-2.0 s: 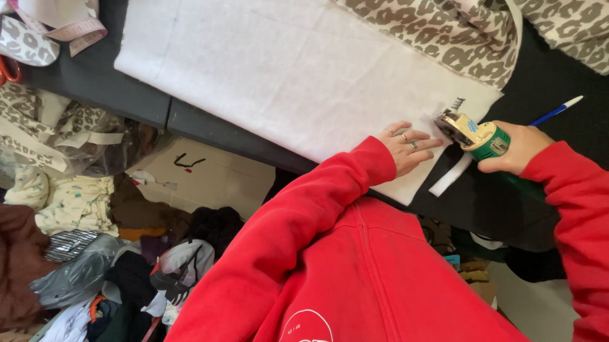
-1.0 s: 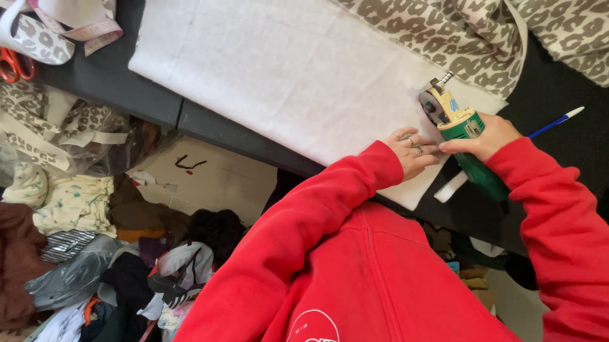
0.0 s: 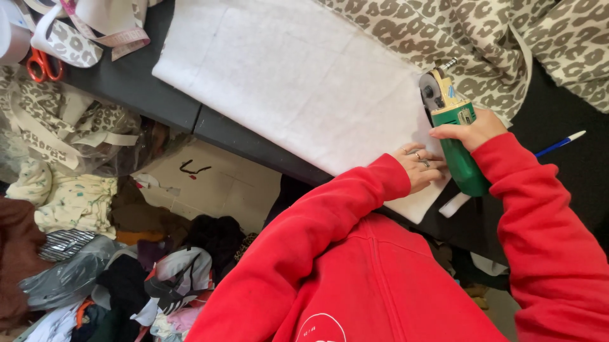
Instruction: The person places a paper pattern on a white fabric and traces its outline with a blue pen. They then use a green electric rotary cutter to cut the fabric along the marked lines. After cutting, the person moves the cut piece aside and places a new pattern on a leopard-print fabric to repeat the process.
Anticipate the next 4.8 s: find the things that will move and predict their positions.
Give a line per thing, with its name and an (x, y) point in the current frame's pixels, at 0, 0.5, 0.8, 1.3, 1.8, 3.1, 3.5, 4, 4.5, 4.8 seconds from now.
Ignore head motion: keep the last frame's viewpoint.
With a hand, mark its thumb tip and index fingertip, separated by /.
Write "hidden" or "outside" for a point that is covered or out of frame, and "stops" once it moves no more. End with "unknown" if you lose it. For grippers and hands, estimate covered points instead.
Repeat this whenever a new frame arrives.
green electric rotary cutter: (454, 122) (456, 113) (488, 107) (481, 87) (452, 82) (380, 64) (377, 50) (362, 57) (340, 44) (321, 34)
left hand: (429, 177)/(440, 172) (426, 187)/(439, 187) (404, 125)/(414, 125) (391, 123)/(408, 109) (388, 125)/(402, 112) (390, 120)/(403, 108) (383, 133)/(399, 128) (282, 79)/(287, 73) stops
right hand: (436, 132)/(446, 123) (440, 120)/(448, 117) (482, 132)/(489, 109) (488, 117)/(483, 88) (460, 110)/(448, 77) (385, 86)/(382, 63) (379, 81)/(375, 50) (362, 82)/(363, 58) (338, 71)/(342, 44) (319, 61)/(323, 37)

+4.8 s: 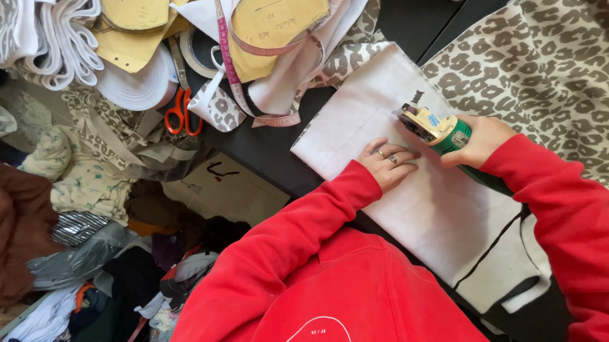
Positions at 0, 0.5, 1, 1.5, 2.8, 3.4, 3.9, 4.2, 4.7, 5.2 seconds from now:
green electric rotary cutter: (452, 136) (433, 119) (493, 179) outside (506, 330) (500, 324) (493, 317) (490, 313) (486, 308) (477, 299)
left hand: (407, 168)/(415, 164) (401, 164)/(409, 158) (370, 125)/(383, 101) (414, 230)/(425, 198) (413, 273)/(430, 274) (413, 274)/(432, 274) (412, 269)/(421, 267) (410, 268)/(419, 266) (405, 259)/(415, 257) (394, 247)/(402, 245)
right hand: (447, 163)/(449, 136) (429, 147)/(435, 122) (493, 210)/(498, 179) outside/(542, 335) outside/(499, 322) outside/(492, 311) outside/(487, 311) (488, 341)/(482, 305) (485, 336)/(480, 303) (477, 326)/(473, 295)

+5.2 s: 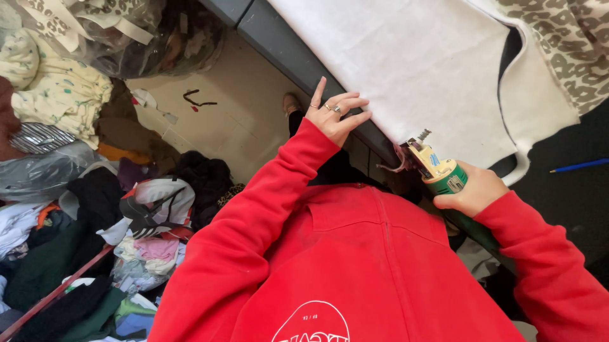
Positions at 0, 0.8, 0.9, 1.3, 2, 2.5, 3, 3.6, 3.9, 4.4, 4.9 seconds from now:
green electric rotary cutter: (445, 179) (431, 155) (430, 152) (418, 142) (381, 96) (358, 52) (336, 14) outside outside (323, 40) (269, 77)
thin leopard-print fabric strip: (395, 165) (370, 152) (368, 153) (344, 146) (301, 124) (281, 86) (268, 62) (257, 51) (244, 44) outside outside
left hand: (360, 117)/(368, 112) (377, 156)/(371, 144) (383, 156)/(378, 145) (378, 159)/(383, 158) (373, 165)/(371, 162) (366, 152)/(363, 153) (356, 146)/(351, 146) (345, 144)/(338, 143) (341, 145)/(334, 144) outside (240, 8)/(235, 5)
right hand: (441, 202)/(443, 178) (426, 179)/(427, 152) (424, 177)/(426, 152) (412, 165)/(417, 143) (369, 129)/(387, 105) (343, 87)/(365, 63) (318, 51)/(343, 25) (290, 21)/outside (274, 8)/outside (300, 68)/(332, 45) (234, 65)/(268, 85)

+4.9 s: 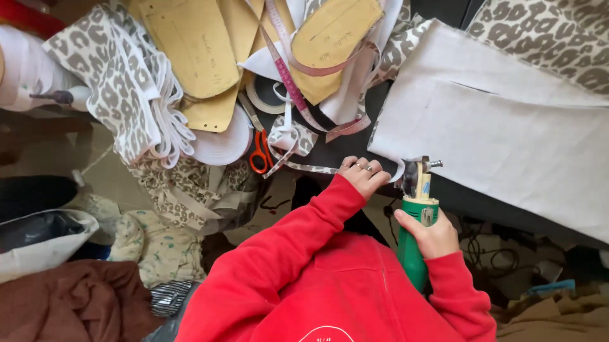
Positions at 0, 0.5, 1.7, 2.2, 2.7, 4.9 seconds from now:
green electric rotary cutter: (419, 215) (410, 209) (430, 171) (447, 143) (457, 134) hidden
white fabric panel: (528, 157) (528, 157) (528, 157) (528, 157) (528, 157) (458, 152)
thin leopard-print fabric strip: (314, 168) (283, 160) (283, 160) (283, 160) (283, 160) hidden
white and leopard-print fabric offcut: hidden hidden (409, 105) (409, 105) (419, 99) (408, 58)
left hand: (391, 179)/(384, 177) (384, 177)/(377, 178) (363, 191)/(363, 188) (366, 194)/(366, 190) (367, 193)/(362, 187) (309, 144)/(305, 145)
right hand: (391, 217)/(412, 217) (384, 198)/(402, 208) (420, 155)/(421, 167) (425, 129)/(437, 145) (427, 118)/(451, 137) (526, 156)/(515, 160)

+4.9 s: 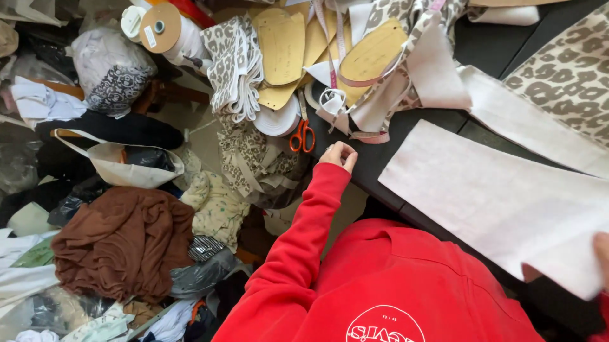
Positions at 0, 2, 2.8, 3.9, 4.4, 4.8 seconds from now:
white fabric panel: (500, 204) (276, 81) (262, 79) stops
large leopard-print fabric sheet: (566, 76) (566, 76) (566, 76) (566, 76) outside outside
white and leopard-print fabric offcut: (440, 81) (440, 81) (435, 93) (508, 107) (544, 47) outside
left hand: (355, 158)/(352, 158) (281, 87)/(260, 57) (417, 136)/(427, 112) (479, 142)/(491, 127) (465, 141)/(491, 132) (428, 107)/(442, 92)

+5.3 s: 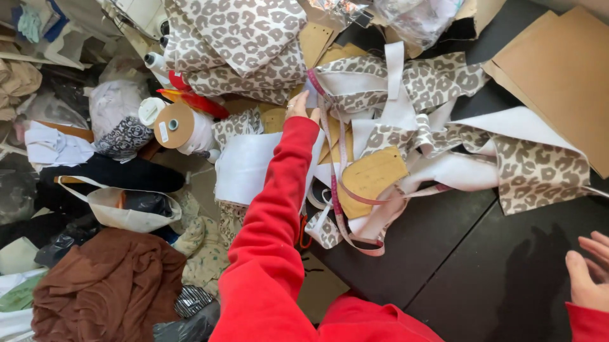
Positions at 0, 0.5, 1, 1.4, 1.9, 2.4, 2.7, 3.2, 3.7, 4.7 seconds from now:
folded leopard-print fabric panel: (249, 30) (257, 17) (315, 71) (467, 223) (470, 211) (503, 239) (523, 276) (485, 276) stops
long brown paper pattern: hidden hidden hidden hidden hidden hidden hidden hidden (357, 82) (406, 100)
left hand: (316, 111)/(308, 92) (270, 57)/(274, 37) (302, 71)/(303, 59) (416, 296)/(427, 281) (413, 149)/(388, 131) (479, 216)/(484, 212) (414, 221)/(418, 213) (304, 157)/(302, 136) (285, 81)/(273, 60) (271, 70)/(254, 35)
right hand: (573, 258)/(591, 240) (572, 277)/(583, 259) (529, 266)/(521, 253) (548, 264)/(522, 251) (501, 269)/(506, 258) (487, 214)/(505, 205) (594, 301)/(587, 293) (598, 263)/outside (334, 106)/(341, 87) (412, 142)/(416, 142)

